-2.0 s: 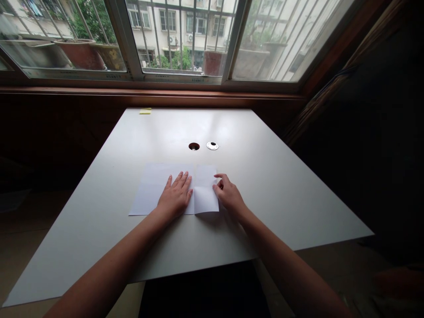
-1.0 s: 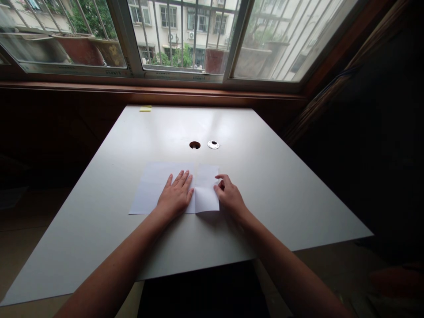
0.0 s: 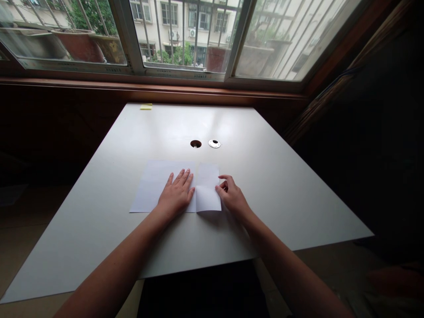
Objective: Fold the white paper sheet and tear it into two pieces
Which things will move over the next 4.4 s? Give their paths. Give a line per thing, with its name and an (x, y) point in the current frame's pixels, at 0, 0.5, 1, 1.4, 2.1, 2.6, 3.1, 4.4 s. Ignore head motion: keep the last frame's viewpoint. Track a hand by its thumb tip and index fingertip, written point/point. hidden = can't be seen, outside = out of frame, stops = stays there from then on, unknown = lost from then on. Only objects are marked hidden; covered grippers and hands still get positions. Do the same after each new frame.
left hand: (194, 188)/(194, 175) (192, 193)/(195, 182) (194, 194)/(195, 179) (194, 194)/(195, 179) (195, 195)/(197, 182) stops
right hand: (219, 187)/(219, 179) (219, 189)/(219, 181) (220, 190)/(219, 181) (221, 191)/(220, 181) (221, 190)/(220, 181) (222, 191)/(220, 182) (221, 192)/(222, 182) (225, 196)/(224, 186)

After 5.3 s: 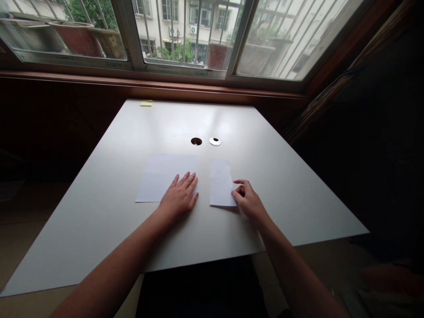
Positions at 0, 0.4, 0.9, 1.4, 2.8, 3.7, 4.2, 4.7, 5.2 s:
narrow white paper strip: (222, 183) (228, 180) (225, 174) stops
left hand: (198, 193)/(199, 178) (198, 195)/(202, 182) (197, 193)/(203, 183) (196, 192)/(203, 183) (195, 192)/(202, 183) (193, 192)/(202, 183) (193, 192)/(201, 183) (193, 192)/(201, 184) (191, 184)/(196, 173)
right hand: (235, 192)/(235, 184) (246, 183)/(243, 178) (211, 187)/(204, 179) (212, 185)/(204, 180) (208, 178)/(207, 182) (206, 176)/(208, 181) (206, 176)/(207, 181) (206, 175)/(209, 179) (208, 172)/(207, 171)

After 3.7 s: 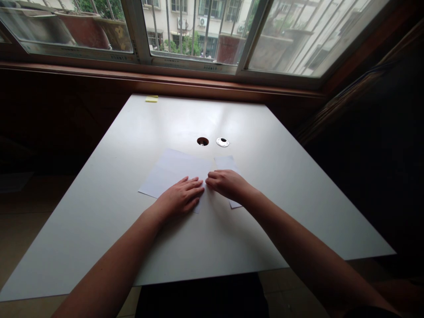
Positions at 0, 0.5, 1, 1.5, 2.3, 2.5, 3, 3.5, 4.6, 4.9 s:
narrow white paper strip: (232, 180) (232, 180) (232, 180) (232, 180) (232, 180) (232, 180) (232, 180) (238, 174) stops
left hand: (197, 199)/(207, 190) (197, 199)/(207, 190) (197, 200)/(207, 191) (195, 190)/(201, 178) (184, 175)/(186, 170) (185, 175)/(186, 170) (188, 177)/(190, 172) (202, 197)/(210, 184) (207, 200)/(211, 183) (207, 200)/(211, 184)
right hand: (213, 182)/(215, 187) (212, 182)/(213, 187) (212, 180)/(216, 185) (215, 177)/(213, 176) (210, 173)/(212, 162) (212, 170)/(212, 160) (217, 167)/(216, 157) (215, 176)/(214, 175) stops

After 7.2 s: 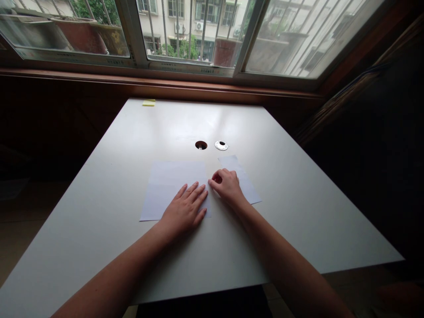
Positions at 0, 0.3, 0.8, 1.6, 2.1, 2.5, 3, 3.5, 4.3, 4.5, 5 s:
large white paper sheet: (177, 189) (177, 189) (177, 189) (177, 189) (177, 189) (177, 190) (177, 190) (174, 188) (171, 185) stops
right hand: (211, 181)/(214, 182) (211, 181)/(213, 183) (210, 180)/(214, 183) (210, 183)/(213, 184) (210, 183)/(213, 185) (211, 182)/(213, 184) (214, 178)/(214, 180) (214, 190)/(204, 183) (234, 178)/(224, 169) (238, 177)/(243, 163) (242, 176)/(242, 167)

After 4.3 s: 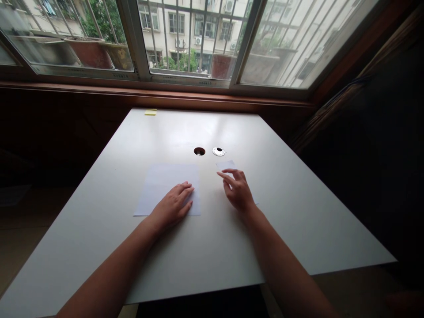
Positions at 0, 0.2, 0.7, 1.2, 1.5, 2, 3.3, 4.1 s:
large white paper sheet: (170, 188) (169, 187) (170, 187) (169, 188) (180, 194) (189, 199) (193, 188) (195, 188)
narrow white paper strip: (235, 183) (235, 183) (236, 182) (245, 182) (278, 176) (293, 179) stops
left hand: (191, 201)/(196, 190) (189, 200)/(195, 191) (189, 200)/(195, 194) (189, 203)/(197, 198) (195, 213)/(205, 210) (162, 183)/(167, 176) (155, 178)/(161, 174) (168, 184)/(173, 182)
right hand: (227, 182)/(218, 173) (232, 180)/(236, 168) (235, 180)/(235, 172) (238, 192)/(234, 181) (265, 179)/(262, 173) (263, 187)/(258, 179) (223, 196)/(211, 195) (224, 181)/(220, 168)

